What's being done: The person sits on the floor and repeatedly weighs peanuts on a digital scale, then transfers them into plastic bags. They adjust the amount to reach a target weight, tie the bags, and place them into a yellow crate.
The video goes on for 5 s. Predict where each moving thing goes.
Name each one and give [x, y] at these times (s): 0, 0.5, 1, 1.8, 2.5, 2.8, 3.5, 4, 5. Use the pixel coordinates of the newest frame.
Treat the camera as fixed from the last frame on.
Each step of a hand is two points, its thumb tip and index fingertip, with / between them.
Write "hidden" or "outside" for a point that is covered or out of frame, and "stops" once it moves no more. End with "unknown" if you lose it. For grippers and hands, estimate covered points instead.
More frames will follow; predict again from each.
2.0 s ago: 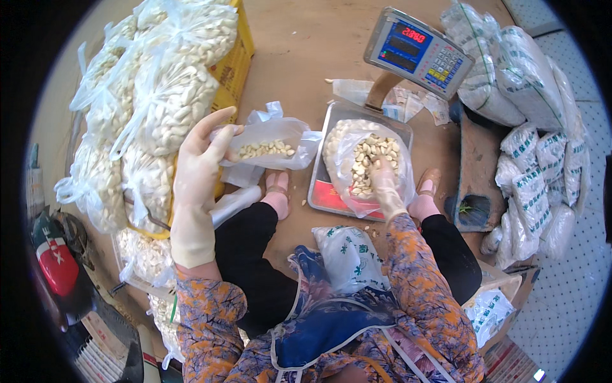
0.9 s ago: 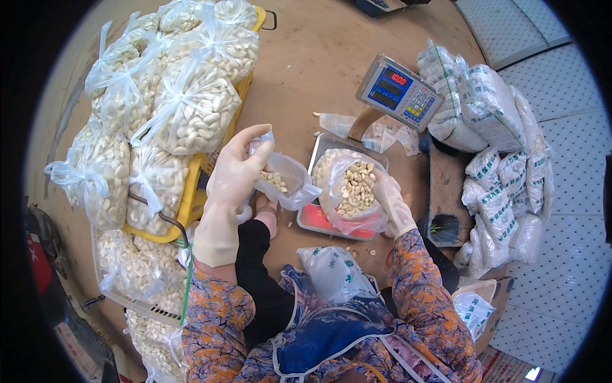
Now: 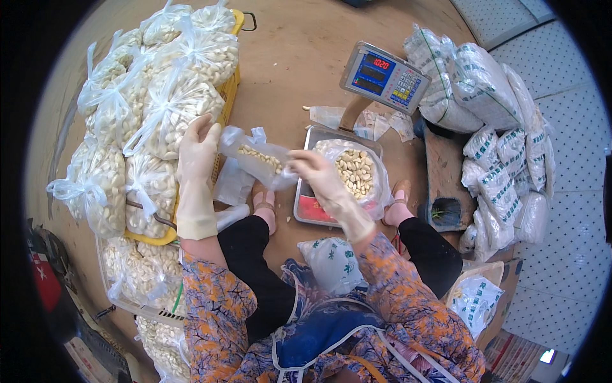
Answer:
full clear bag of peeled cloves: [352, 174] [353, 178] [381, 181] [493, 364] [408, 333] [414, 357] [388, 324] [410, 350] [386, 339]
partly filled clear bag of peeled cloves: [260, 158] [256, 145] stops
left hand: [218, 122]/[212, 112] [336, 170]/[313, 147] [334, 133]/[334, 136] [518, 356]/[523, 316] [390, 282]/[397, 270] [389, 303]/[403, 283] [346, 329]/[337, 331] [405, 355]/[391, 357] [408, 302]/[408, 286]
right hand: [299, 163]/[300, 152] [373, 203]/[381, 202] [412, 189]/[408, 189] [532, 322]/[534, 321] [419, 317]/[423, 298] [427, 369]/[428, 351] [412, 269]/[410, 267] [436, 277]/[420, 281] [401, 313]/[404, 310]

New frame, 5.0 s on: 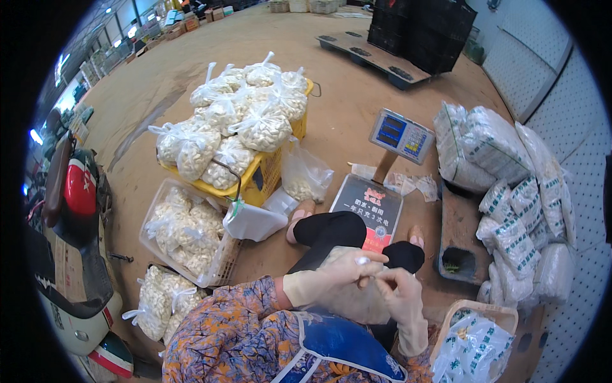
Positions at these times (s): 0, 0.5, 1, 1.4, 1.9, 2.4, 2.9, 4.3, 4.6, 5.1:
full clear bag of peeled cloves: [354, 289] [356, 288] [362, 285] [362, 282] [208, 92] [189, 109] [200, 102] hidden hidden hidden
partly filled clear bag of peeled cloves: [304, 175] [304, 175] [304, 175] [304, 175] [304, 175] [304, 175] [304, 175] [369, 199] [376, 196] [354, 212]
left hand: [382, 266]/[386, 262] [379, 270]/[380, 265] [339, 308]/[343, 298] [361, 271]/[364, 267] [200, 81]/[198, 80] [195, 124]/[191, 122] [297, 178]/[304, 160] [366, 202]/[369, 197] [371, 226]/[372, 225] [352, 180]/[351, 156]
right hand: [376, 282]/[378, 277] [385, 256]/[381, 265] [397, 260]/[399, 269] [426, 256]/[422, 254] [436, 231]/[432, 229] [417, 224]/[413, 222] [403, 219]/[401, 218] [405, 210]/[404, 205] [385, 204]/[381, 200] [359, 235]/[364, 237]

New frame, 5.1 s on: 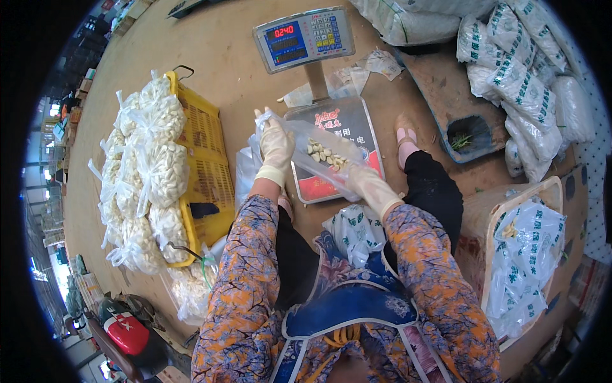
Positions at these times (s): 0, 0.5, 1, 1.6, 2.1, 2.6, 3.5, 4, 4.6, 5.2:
partly filled clear bag of peeled cloves: [320, 155] [337, 162] [330, 156] [326, 154] [334, 154] [339, 152] [328, 148] stops
left hand: [290, 128]/[267, 105] [304, 164]/[309, 161] [287, 156]/[295, 150] [283, 150]/[293, 143] [296, 154]/[301, 145] [305, 148]/[305, 139] [301, 160]/[295, 146] [273, 177]/[273, 153] [279, 191]/[280, 166] [298, 188]/[297, 168]
right hand: [342, 177]/[350, 171] [365, 159]/[376, 154] [362, 150]/[369, 140] [367, 140]/[371, 140] [377, 132]/[381, 123] [347, 168]/[343, 162] [372, 203]/[369, 193] [327, 136]/[325, 143] [324, 136]/[325, 139] [345, 130]/[337, 131]

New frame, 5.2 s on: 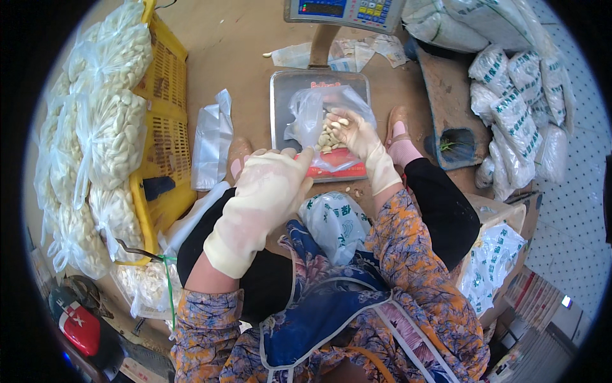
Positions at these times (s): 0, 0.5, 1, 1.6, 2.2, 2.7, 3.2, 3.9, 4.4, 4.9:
partly filled clear bag of peeled cloves: [327, 126] [328, 120] [315, 124] [329, 137] [328, 133] [323, 126] stops
white supply bag with green print: [336, 225] [336, 225] [336, 225] [336, 225] [336, 225] [326, 228] [320, 221] [354, 197] [365, 184] [365, 189]
left hand: [304, 180]/[304, 153] [344, 150]/[347, 138] [297, 164]/[294, 152] [315, 158]/[295, 136] [320, 151]/[314, 135] [298, 189]/[294, 173] [263, 160]/[287, 151] [333, 177]/[360, 174] [338, 175]/[361, 175] unknown
right hand: [347, 111]/[336, 109] [496, 214]/[495, 208] [435, 201]/[438, 182] [350, 139]/[354, 130] [377, 245]/[376, 217] [348, 233]/[346, 230] [370, 284]/[362, 273] [367, 126]/[359, 128] [373, 119]/[367, 128] [374, 115]/[365, 123]

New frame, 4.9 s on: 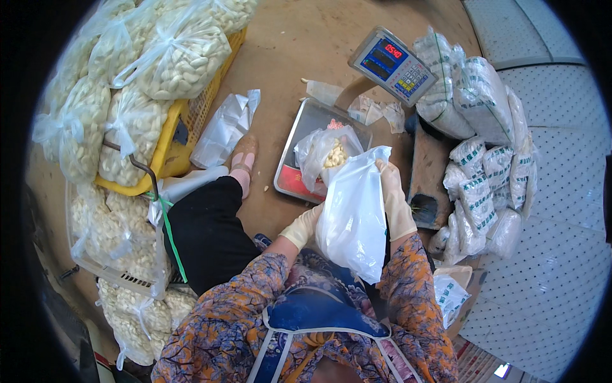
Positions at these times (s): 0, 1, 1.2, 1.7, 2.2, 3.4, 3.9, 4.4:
white supply bag with green print: [354, 213] [366, 201] [368, 201] [369, 215] [357, 227] [308, 244] stops
right hand: [377, 159]/[368, 163] [378, 142]/[372, 148] [377, 143]/[372, 149] [398, 156]/[386, 160] [402, 204]/[392, 199] [341, 163]/[339, 158] [337, 159]/[341, 154] [302, 159]/[306, 159]

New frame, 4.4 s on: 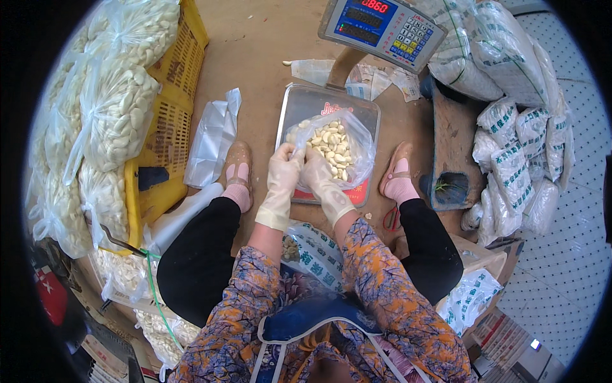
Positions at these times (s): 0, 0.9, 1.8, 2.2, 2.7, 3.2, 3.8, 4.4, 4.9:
left hand: [303, 150]/[302, 152] [280, 159]/[275, 152] [299, 162]/[289, 154] [302, 151]/[300, 147] [299, 148]/[300, 144] [306, 153]/[305, 151] [296, 155]/[293, 151] [336, 191]/[337, 179] [326, 242]/[325, 211]
right hand: [298, 157]/[303, 155] [490, 278]/[493, 274] [315, 152]/[316, 145] [378, 153]/[380, 137] [319, 163]/[318, 145] [360, 154]/[362, 145] [362, 159]/[359, 160] [354, 183]/[339, 178] [384, 232]/[380, 219]

